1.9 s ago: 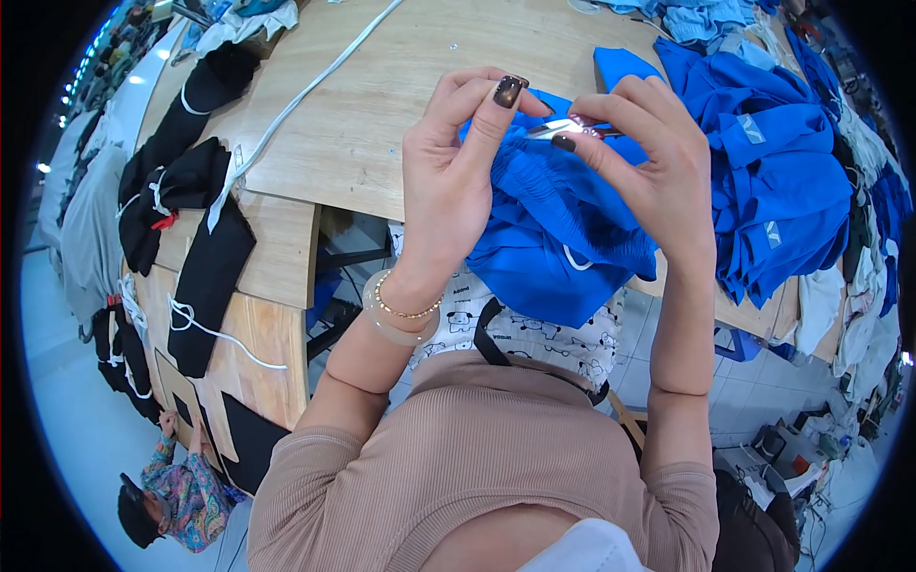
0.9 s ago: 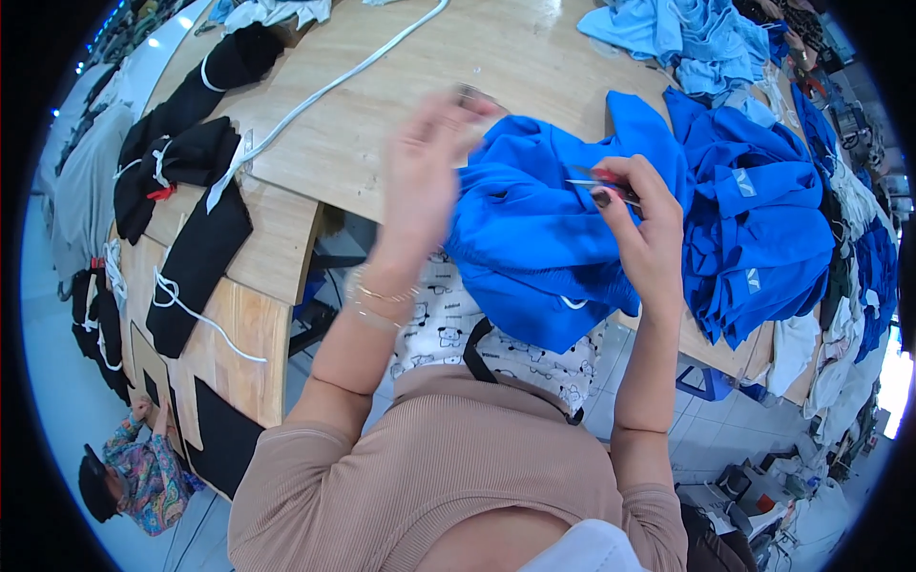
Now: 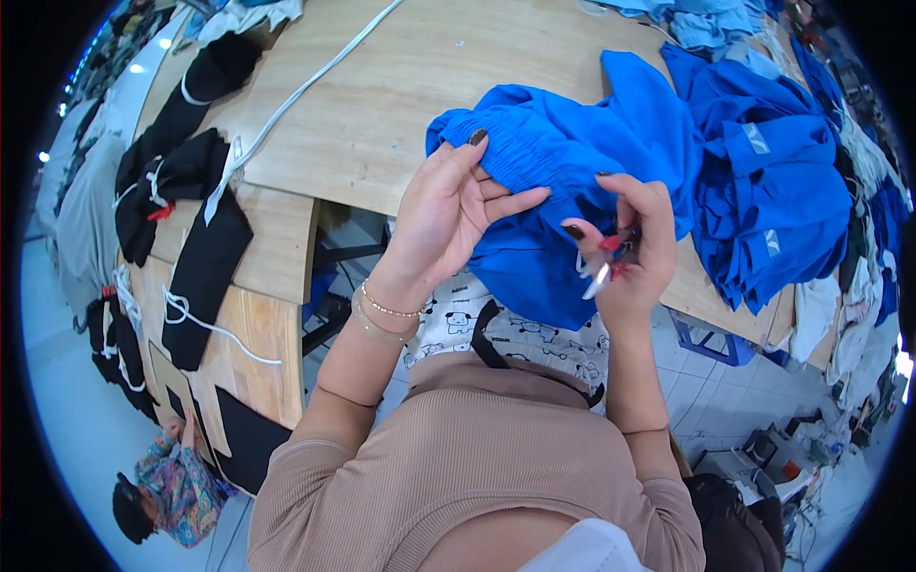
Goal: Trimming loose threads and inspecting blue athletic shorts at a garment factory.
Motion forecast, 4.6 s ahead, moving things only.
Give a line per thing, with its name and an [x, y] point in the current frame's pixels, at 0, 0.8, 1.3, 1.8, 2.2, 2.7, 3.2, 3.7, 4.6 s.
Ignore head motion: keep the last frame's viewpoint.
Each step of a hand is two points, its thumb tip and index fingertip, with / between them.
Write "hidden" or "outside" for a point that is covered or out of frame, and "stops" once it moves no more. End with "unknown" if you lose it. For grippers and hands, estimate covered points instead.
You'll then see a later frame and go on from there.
blue athletic shorts with white drawstring: [558, 193] [586, 186] [606, 185] [594, 182] [585, 214] [578, 214] [585, 203] [584, 200] [545, 209]
red-handled thread snips: [608, 266] [743, 223] [752, 182] [633, 208] [686, 189] [716, 194] [723, 201] [722, 200] [623, 152]
left hand: [473, 136]/[511, 137] [526, 127]/[554, 137] [548, 132]/[565, 148] [576, 193]/[589, 170] [594, 163]/[590, 141] [585, 164]/[583, 161] [588, 237]/[597, 209] [583, 233]/[591, 211] [476, 174]/[457, 162]
right hand: [558, 226]/[606, 183] [677, 163]/[661, 172] [708, 118]/[692, 111] [616, 171]/[644, 138] [633, 169]/[625, 160] [651, 174]/[638, 148] [651, 178]/[635, 151] [647, 174]/[636, 158] [553, 158]/[546, 154]

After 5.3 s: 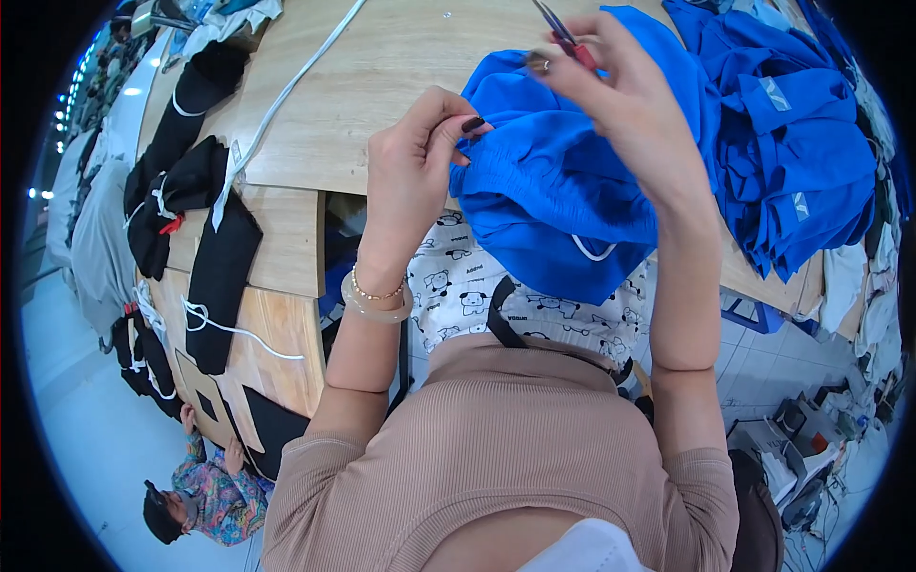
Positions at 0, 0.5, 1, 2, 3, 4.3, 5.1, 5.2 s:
blue athletic shorts with white drawstring: [558, 179] [541, 180] [533, 179] [581, 160] [602, 152] [604, 167] [598, 160] [601, 158]
red-handled thread snips: [570, 44] [544, 137] [534, 136] [664, 265] [732, 269] [760, 119] [674, 100] [665, 103]
left hand: [465, 116]/[473, 120] [452, 109]/[463, 116] [453, 109]/[464, 115] [456, 181]/[469, 141] [478, 166]/[509, 133] [553, 136]/[564, 78] [620, 185]/[609, 173] [622, 184]/[613, 171]
right hand: [547, 58]/[546, 41] [552, 150]/[559, 127] [538, 149]/[547, 129] [658, 240]/[663, 192] [716, 227]/[729, 190] [714, 108]/[698, 94] [656, 101]/[639, 94] [640, 107]/[623, 100]

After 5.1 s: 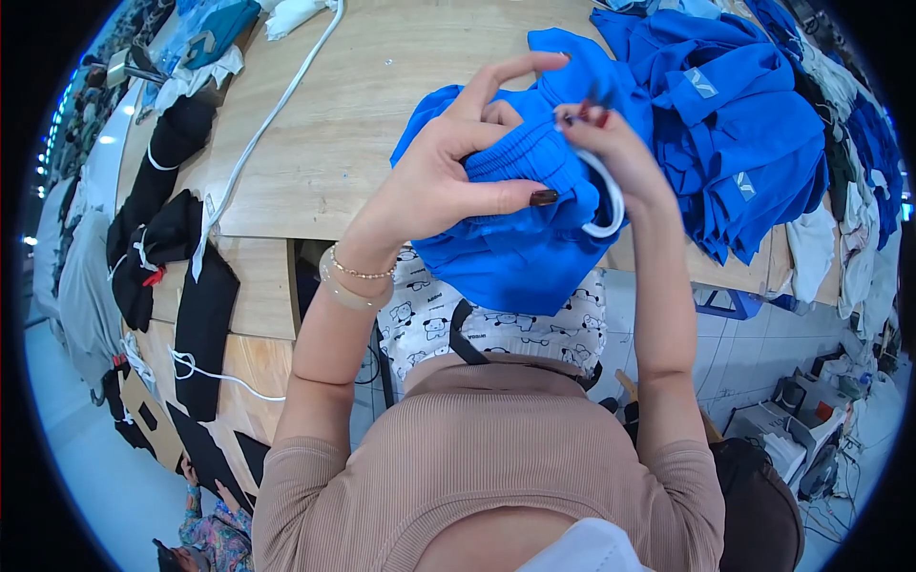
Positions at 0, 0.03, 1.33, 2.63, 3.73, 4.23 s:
red-handled thread snips: [594, 110] [585, 114] [660, 183] [613, 49] [580, 95] [582, 111]
left hand: [536, 198]/[527, 189] [536, 197]/[529, 186] [532, 180]/[530, 167] [493, 138]/[485, 144] [456, 88]/[471, 91] [464, 81]/[485, 74]
right hand: [575, 115]/[561, 111] [561, 123]/[547, 120] [607, 150]/[609, 147] [584, 62]/[583, 54] [541, 127]/[551, 101] [547, 115]/[546, 114]

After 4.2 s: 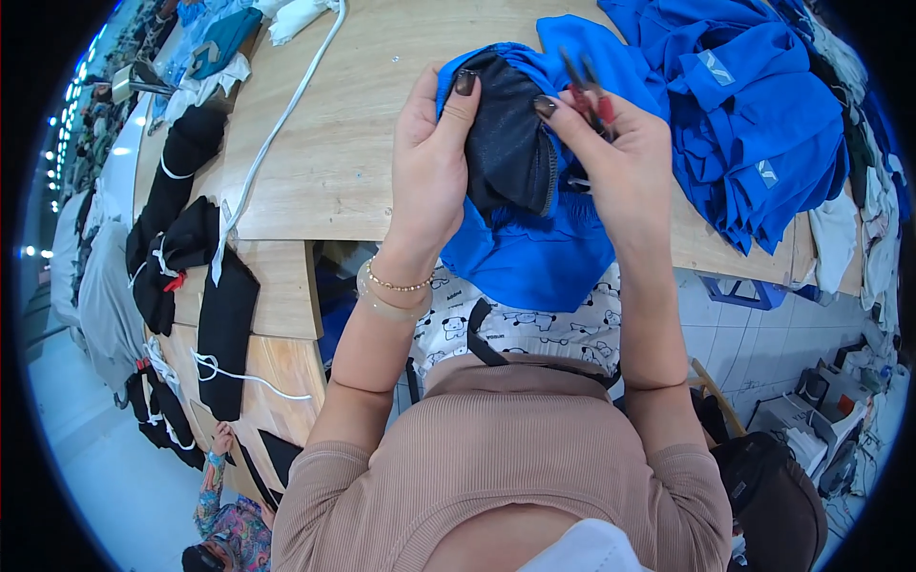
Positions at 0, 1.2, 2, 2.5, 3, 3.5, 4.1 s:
blue athletic shorts with white drawstring: [532, 186] [525, 176] [524, 155] [530, 176] [512, 177] [542, 157] [518, 174]
red-handled thread snips: [591, 100] [638, 106] [617, 93] [618, 97] [627, 100] [618, 73] [636, 80]
left hand: [465, 75]/[487, 67] [462, 103]/[494, 91] [643, 303]/[673, 233] [520, 96]/[517, 90] [509, 87]/[509, 84] [552, 153]/[508, 102] [411, 71]/[430, 58]
right hand: [554, 106]/[554, 105] [582, 131]/[568, 119] [623, 151]/[586, 122] [594, 111]/[549, 89] [625, 112]/[578, 89] [567, 91]/[568, 83] [590, 101]/[589, 109]

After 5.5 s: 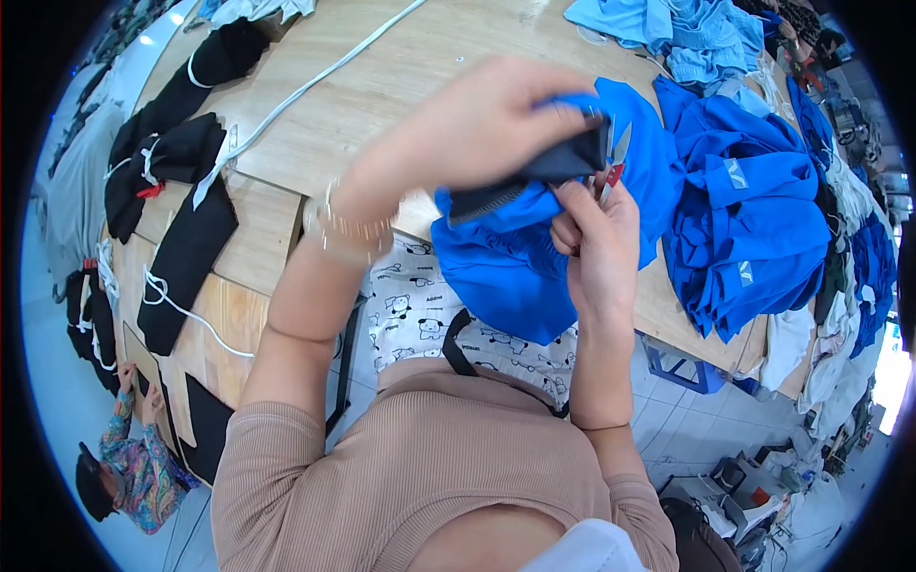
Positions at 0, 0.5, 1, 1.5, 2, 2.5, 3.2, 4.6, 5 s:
blue athletic shorts with white drawstring: [527, 214] [547, 212] [527, 192] [500, 181] [496, 141] [523, 147] [548, 217] [546, 176] [546, 176]
red-handled thread snips: [613, 166] [652, 179] [663, 270] [661, 262] stops
clear plastic strip: hidden hidden hidden hidden hidden hidden hidden [644, 191] [590, 181]
clear plastic strip: hidden hidden hidden hidden hidden hidden hidden [644, 238] [614, 226]
left hand: [573, 134]/[589, 110] [541, 146]/[550, 135] [361, 14]/[398, 4] outside/[378, 0] outside outside [525, 196]/[533, 163] [628, 221]/[636, 217] [598, 213]/[605, 213]
right hand: [570, 186]/[572, 166] [607, 179]/[592, 151] [660, 272]/[668, 264] [576, 126]/[583, 95] outside [590, 47]/outside [614, 144]/[601, 113] [646, 253]/[638, 246] [611, 235]/[588, 231]

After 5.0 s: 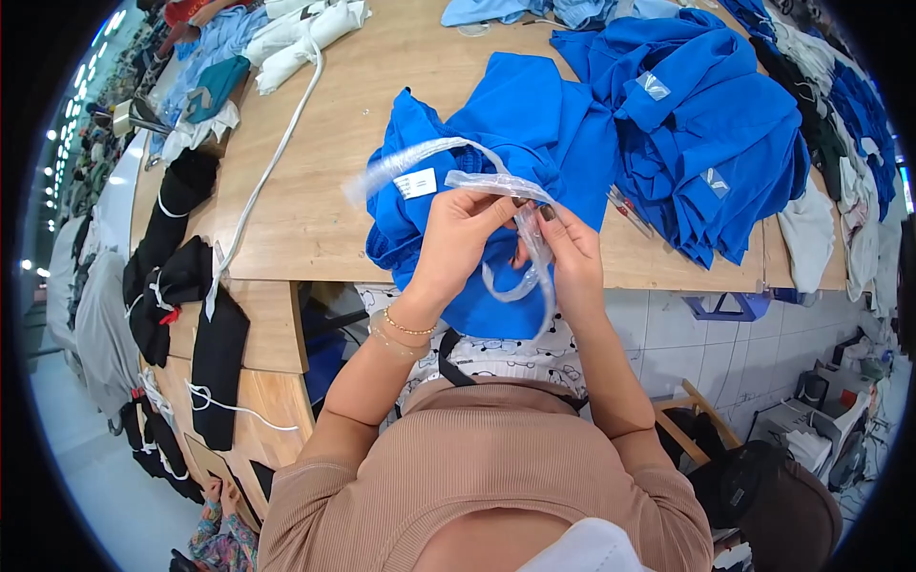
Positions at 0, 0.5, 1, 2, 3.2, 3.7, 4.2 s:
clear plastic strip: [501, 172] [534, 213] [541, 201] [507, 188] [382, 200] [368, 141] [382, 116]
clear plastic strip: [544, 203] [565, 214] [571, 194] [568, 206] [751, 297] [802, 301] hidden
left hand: [517, 200]/[529, 195] [521, 215]/[530, 210] [533, 215]/[541, 215] [517, 214]/[523, 202] [347, 173]/[353, 166] [342, 167]/[347, 165] [350, 164]/[356, 164]
right hand: [546, 213]/[524, 218] [544, 210]/[540, 205] [566, 202]/[554, 208] [551, 217]/[550, 210] [783, 294]/[777, 276] [791, 319]/[796, 315] [773, 227]/[770, 227]

